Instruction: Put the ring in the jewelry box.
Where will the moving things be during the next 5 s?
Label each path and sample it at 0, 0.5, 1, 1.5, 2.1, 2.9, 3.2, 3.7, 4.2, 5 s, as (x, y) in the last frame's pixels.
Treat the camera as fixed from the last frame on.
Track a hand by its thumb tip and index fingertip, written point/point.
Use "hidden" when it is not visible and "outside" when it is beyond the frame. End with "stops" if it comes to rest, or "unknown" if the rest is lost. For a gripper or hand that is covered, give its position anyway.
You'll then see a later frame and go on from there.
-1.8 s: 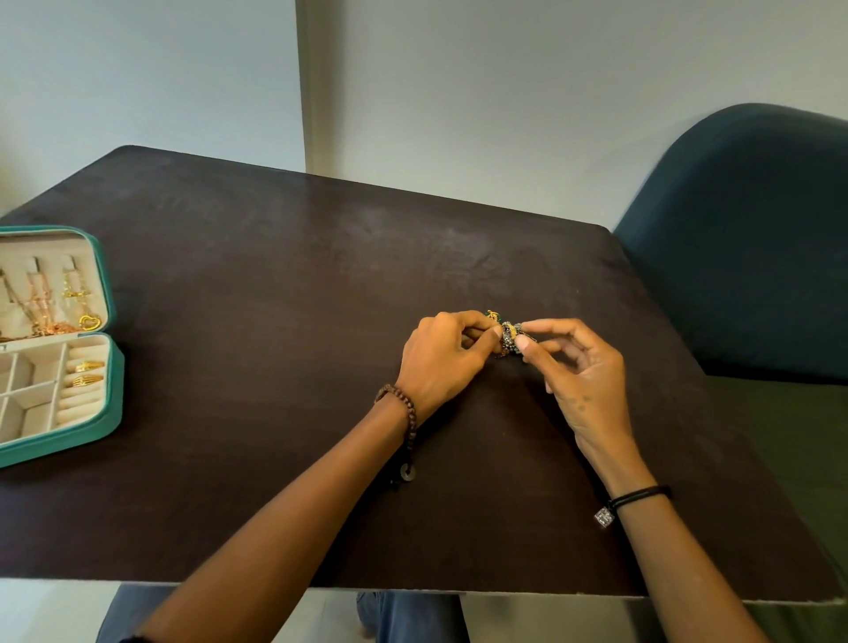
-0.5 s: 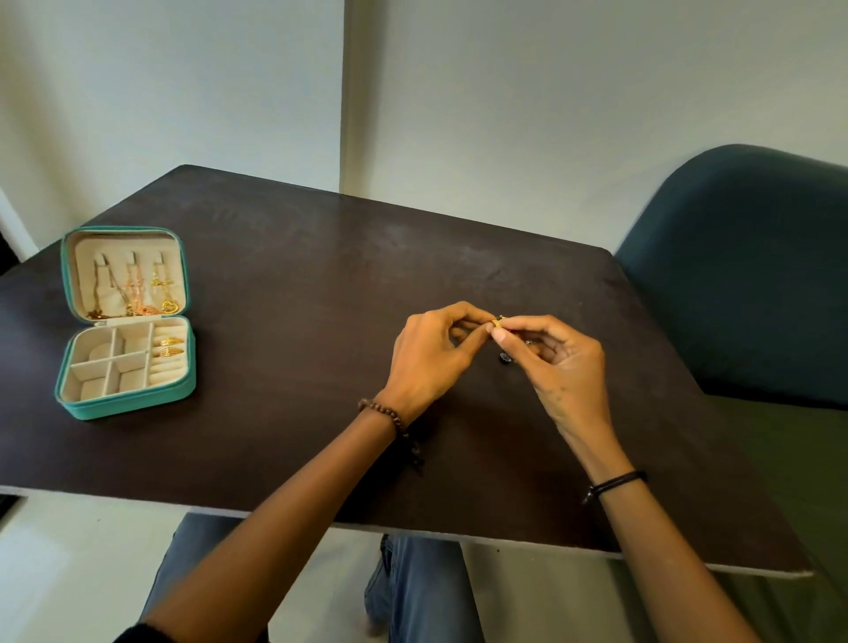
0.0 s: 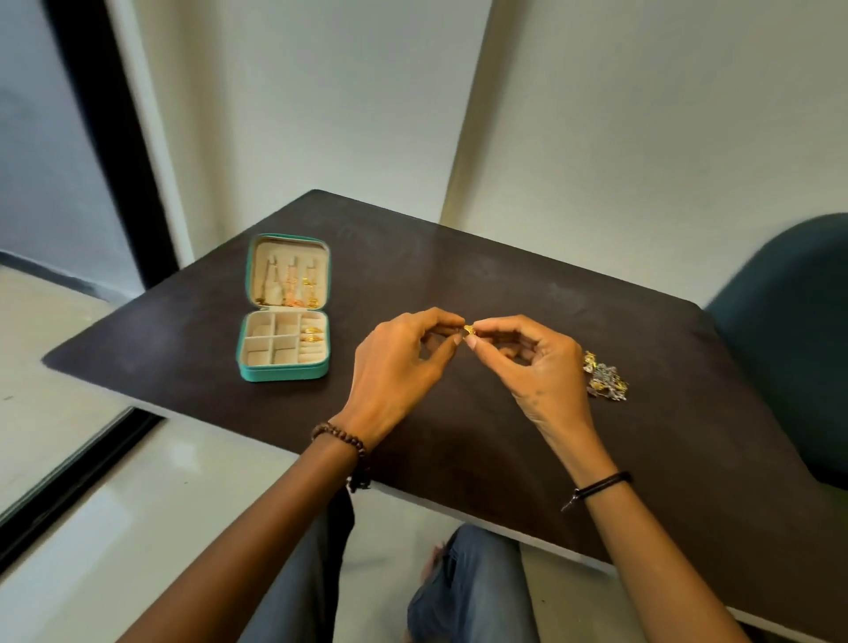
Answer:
gold ring: (469, 329) (334, 330) (311, 340) stops
left hand: (461, 338)/(464, 320) (263, 330)/(250, 301) (260, 337)/(244, 314) (260, 337)/(243, 312) (261, 337)/(245, 313) (502, 374)/(507, 359) (568, 382)/(574, 373) (591, 380)/(599, 371) (592, 382)/(595, 370) (590, 371)/(593, 363)
right hand: (475, 342)/(477, 329) (339, 335)/(336, 326) (313, 345)/(309, 334) (309, 348)/(299, 335) (319, 347)/(308, 338) (527, 376)/(518, 368) (600, 391)/(595, 375) (604, 394)/(600, 382) (602, 391)/(600, 378) (606, 392)/(607, 370)

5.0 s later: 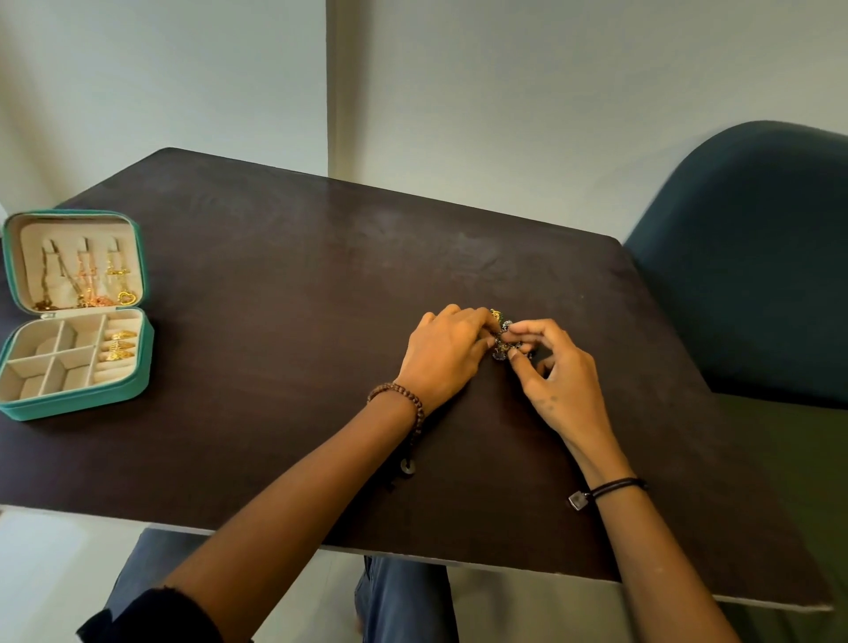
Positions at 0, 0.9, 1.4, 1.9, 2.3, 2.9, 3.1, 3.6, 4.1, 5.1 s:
gold ring: hidden hidden (510, 325) (509, 326) (511, 335) (503, 338) (505, 332) (501, 335) (437, 339) (88, 367)
tangle of silver earrings: (506, 345) (510, 347) (512, 341) (520, 333) (521, 337) (526, 341) (523, 342) (507, 344) stops
left hand: (492, 332)/(495, 322) (502, 344)/(509, 328) (506, 329)/(505, 319) (504, 331)/(502, 326) (506, 336)/(505, 327) (505, 339)/(512, 325) (505, 332)/(508, 323) (498, 335)/(498, 330) (434, 340)/(434, 328) outside
right hand: (511, 354)/(510, 330) (513, 350)/(512, 328) (525, 335)/(527, 321) (520, 339)/(526, 324) (536, 327)/(536, 312) (545, 325)/(546, 312) (540, 328)/(541, 315) (516, 335)/(517, 328) (443, 357)/(443, 337) (98, 367)/(98, 349)

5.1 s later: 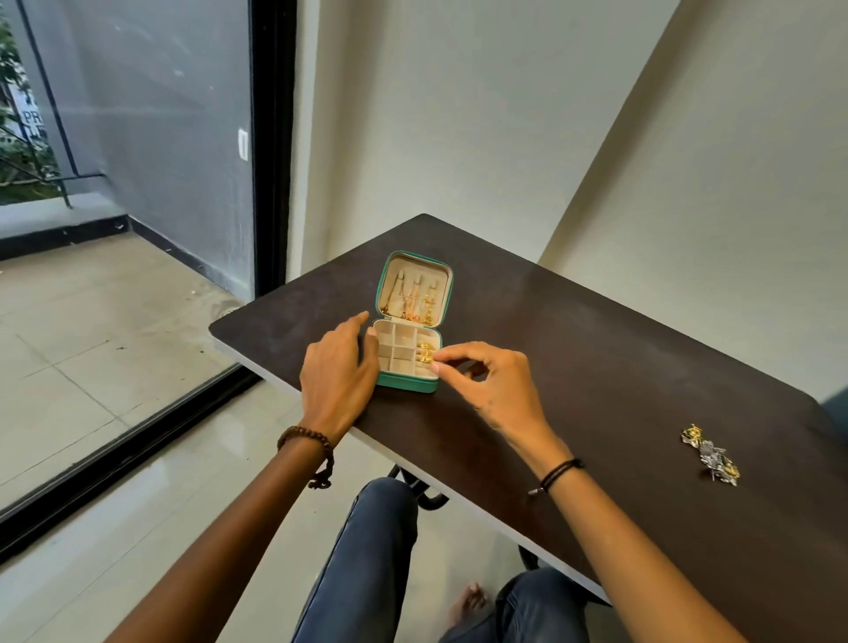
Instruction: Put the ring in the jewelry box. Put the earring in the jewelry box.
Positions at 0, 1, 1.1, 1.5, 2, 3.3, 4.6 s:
gold and green earring: (692, 435) (692, 435) (692, 435) (692, 435) (692, 435) (692, 435) (685, 417)
left hand: (374, 329)/(368, 311) (373, 330)/(370, 313) (373, 328)/(370, 314) (377, 331)/(371, 315) (378, 333)/(371, 317) (499, 366)/(504, 350) (673, 397)/(678, 392)
right hand: (438, 366)/(436, 354) (426, 356)/(425, 349) (424, 356)/(424, 350) (426, 369)/(425, 360) (435, 370)/(427, 356) (550, 404)/(535, 396) (694, 415)/(696, 407)

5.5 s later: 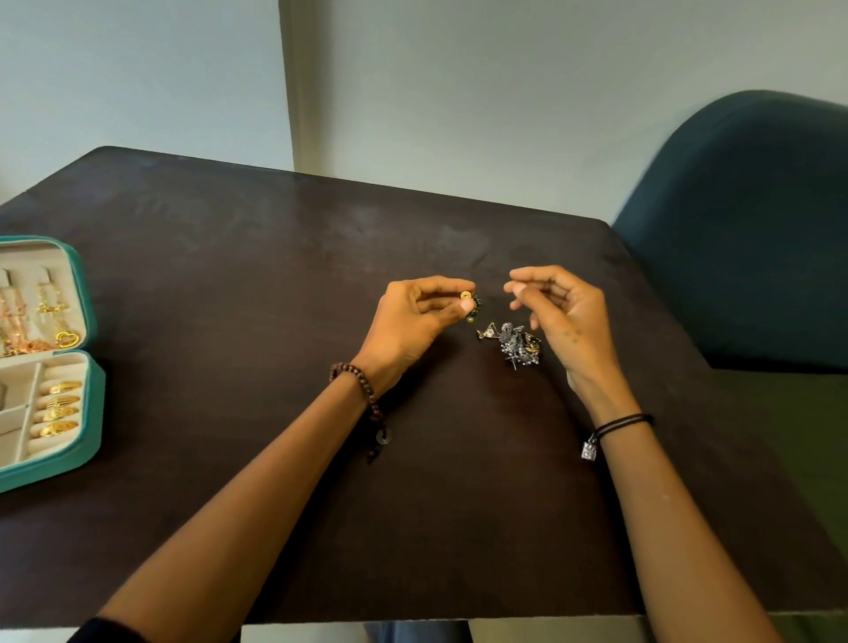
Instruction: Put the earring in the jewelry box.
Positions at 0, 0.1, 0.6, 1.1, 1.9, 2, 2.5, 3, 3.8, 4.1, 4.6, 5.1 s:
gold and green earring: (469, 305) (470, 307) (468, 308) (468, 308) (484, 310) (482, 305) (463, 300) (446, 290) (456, 297) (415, 273) (343, 279) (338, 280)
gold and green earring: (533, 349) (533, 349) (533, 349) (543, 348) (500, 295) (499, 293) (482, 304) (493, 299) (477, 296) (431, 273) (353, 279) (351, 275)
left hand: (472, 307)/(472, 289) (473, 312)/(473, 292) (473, 311)/(473, 292) (475, 311)/(475, 294) (488, 311)/(490, 294) (484, 308)/(487, 291) (472, 296)/(471, 287) (461, 280)/(456, 275) (463, 282)/(461, 276) (417, 257)/(418, 249) (346, 257)/(346, 258) (338, 251)/(333, 249)
right hand: (517, 289)/(514, 279) (527, 290)/(524, 286) (517, 335)/(528, 330) (520, 346)/(531, 335) (511, 302)/(506, 287) (509, 298)/(506, 279) (487, 305)/(483, 291) (482, 304)/(482, 287) (484, 295)/(478, 279) (437, 272)/(431, 257) (360, 270)/(358, 264) (363, 264)/(364, 258)

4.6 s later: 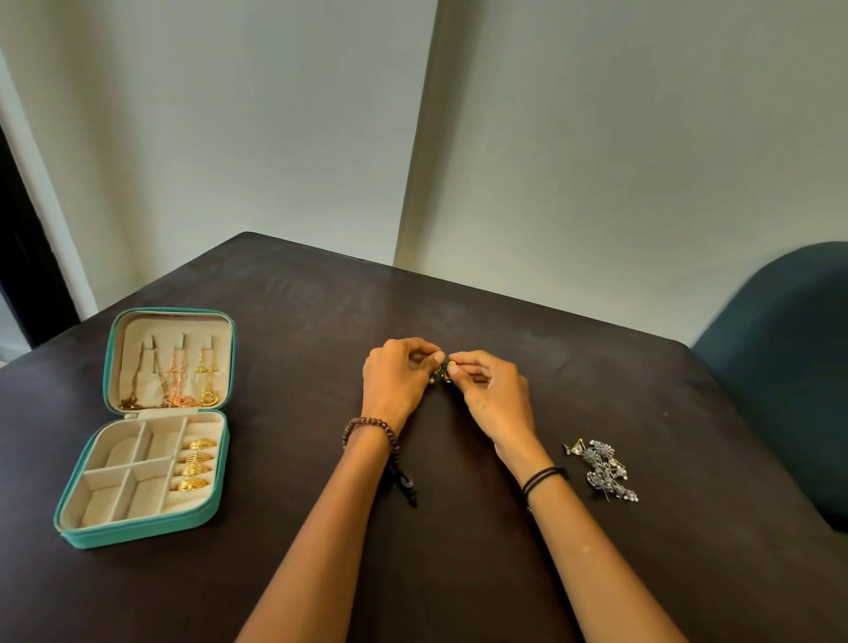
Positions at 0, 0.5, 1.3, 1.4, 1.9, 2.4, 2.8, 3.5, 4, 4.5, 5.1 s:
triangle drop earring: (575, 448) (575, 448) (575, 448) (579, 449) (576, 457) (574, 431) (578, 435) (590, 449) (586, 445) (520, 433) (447, 420)
triangle drop earring: (617, 469) (617, 469) (617, 469) (617, 469) (618, 465) (628, 441) (628, 438) (621, 443) (598, 453) (540, 443) (476, 431)
left hand: (442, 352)/(440, 353) (434, 345)/(428, 342) (590, 463)/(580, 439) (580, 457)/(579, 441) (576, 440)/(568, 439) (576, 418)/(574, 423) (581, 421)/(593, 427) (594, 443)/(594, 433) (594, 433)/(596, 433) (594, 450)/(592, 432) (452, 408)/(453, 395)
right hand: (452, 366)/(450, 359) (455, 360)/(455, 354) (633, 447)/(627, 450) (628, 456)/(627, 459) (620, 465)/(623, 461) (639, 448)/(627, 431) (640, 445)/(625, 425) (624, 451)/(622, 437) (607, 448)/(604, 434) (598, 446)/(602, 432) (477, 420)/(478, 412)

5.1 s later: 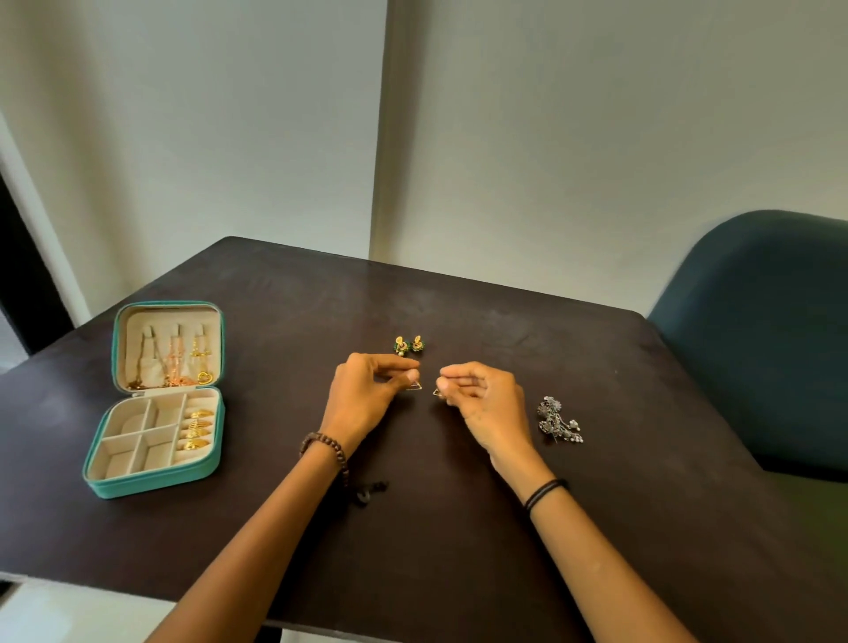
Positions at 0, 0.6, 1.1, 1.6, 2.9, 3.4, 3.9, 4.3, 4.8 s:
triangle drop earring: (413, 384) (400, 375) stops
triangle drop earring: (439, 391) (411, 374) stops
silver dangling earring: hidden hidden hidden (553, 407) (563, 386) (523, 386) (512, 382) (515, 383) (519, 387)
silver dangling earring: hidden hidden hidden hidden (570, 427) (570, 427) (563, 425) (571, 398) (575, 399)
left hand: (416, 372)/(418, 363) (401, 358)/(401, 353) (455, 377)/(462, 372) (526, 399)/(532, 396) (558, 387)/(556, 371) (532, 365)/(531, 360) (517, 354)/(518, 352) (525, 357)/(525, 353) (530, 362)/(530, 358)
right hand: (440, 382)/(441, 375) (414, 366)/(417, 359) (486, 383)/(488, 379) (560, 399)/(560, 403) (563, 384)/(563, 374) (563, 394)/(562, 392) (557, 419)/(558, 412) (591, 388)/(586, 378) (587, 387)/(578, 371)

